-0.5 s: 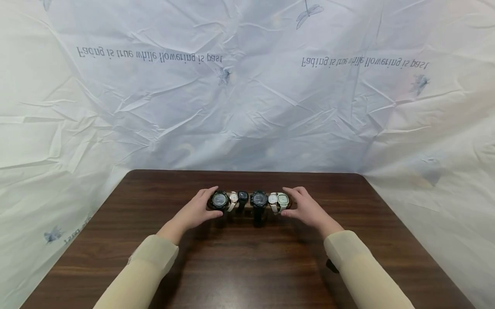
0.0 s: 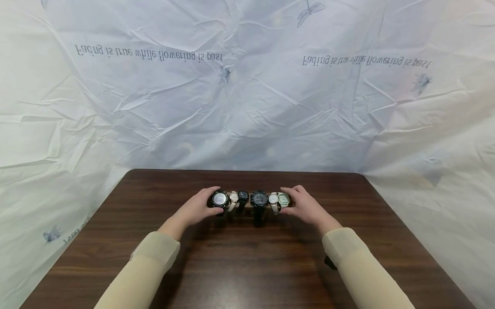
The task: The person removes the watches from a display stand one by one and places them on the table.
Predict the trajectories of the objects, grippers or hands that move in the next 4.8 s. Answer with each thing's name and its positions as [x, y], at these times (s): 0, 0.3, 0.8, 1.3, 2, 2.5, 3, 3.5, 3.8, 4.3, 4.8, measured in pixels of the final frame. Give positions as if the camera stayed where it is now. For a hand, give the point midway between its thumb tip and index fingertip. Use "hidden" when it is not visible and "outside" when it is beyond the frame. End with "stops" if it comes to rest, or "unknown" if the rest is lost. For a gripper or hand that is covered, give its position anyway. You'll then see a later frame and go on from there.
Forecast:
pale green square digital watch: [284, 201] [284, 201] [284, 200] [284, 201] [289, 201] [292, 201] [296, 205] [294, 216] [290, 219] [287, 223] [287, 226]
right hand: [283, 201] [282, 201] [282, 201] [282, 202] [287, 203] [291, 204] [295, 208] [294, 218] [291, 220] [291, 223] [294, 227]

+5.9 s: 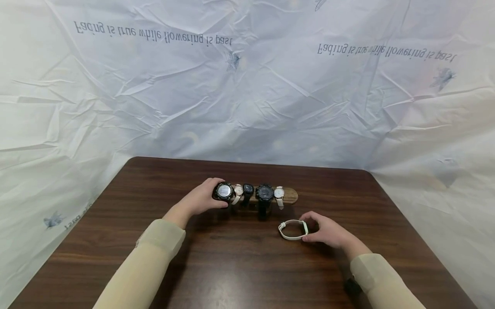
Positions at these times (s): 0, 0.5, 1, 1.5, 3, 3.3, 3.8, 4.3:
right hand: [304, 232] [304, 233] [304, 233] [303, 223] [283, 195] stops

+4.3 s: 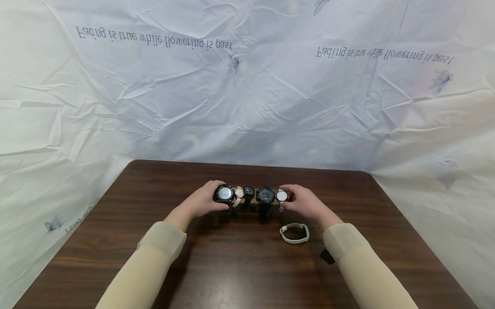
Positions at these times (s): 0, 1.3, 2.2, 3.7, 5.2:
white round watch with beige strap: [282, 197] [293, 199] [298, 200] [287, 217] [261, 231]
right hand: [281, 197] [294, 199] [297, 200] [286, 217] [265, 230]

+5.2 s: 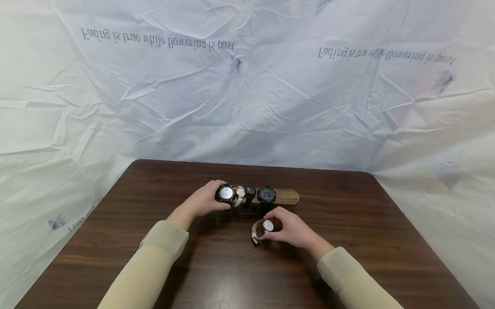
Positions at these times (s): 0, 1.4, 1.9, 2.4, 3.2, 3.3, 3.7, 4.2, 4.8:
right hand: [266, 230] [265, 238] [264, 239] [268, 232] [275, 211] [276, 207] [277, 197] [272, 197] [268, 196]

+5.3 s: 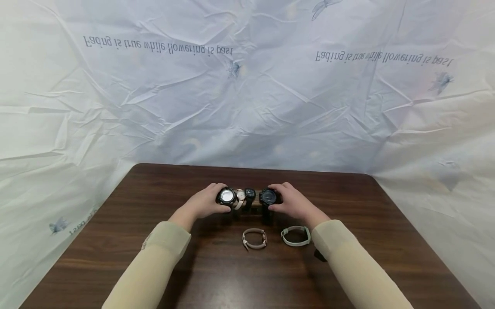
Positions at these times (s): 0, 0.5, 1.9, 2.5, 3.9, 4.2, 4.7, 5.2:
large black watch with dark face: [268, 200] [273, 201] [288, 201] [291, 201] [309, 199] [310, 196] [301, 198] [276, 208]
right hand: [270, 198] [276, 199] [288, 198] [289, 199] [307, 198] [308, 196] [300, 196] [277, 207]

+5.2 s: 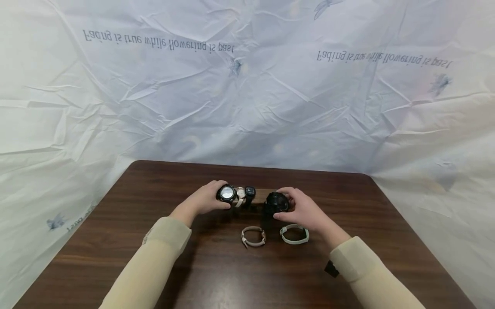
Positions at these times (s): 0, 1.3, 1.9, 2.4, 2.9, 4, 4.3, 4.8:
large black watch with dark face: [276, 206] [231, 232] [228, 236] [224, 239] stops
right hand: [277, 205] [235, 229] [231, 233] [230, 237] [233, 234] [276, 207] [276, 203] [274, 199]

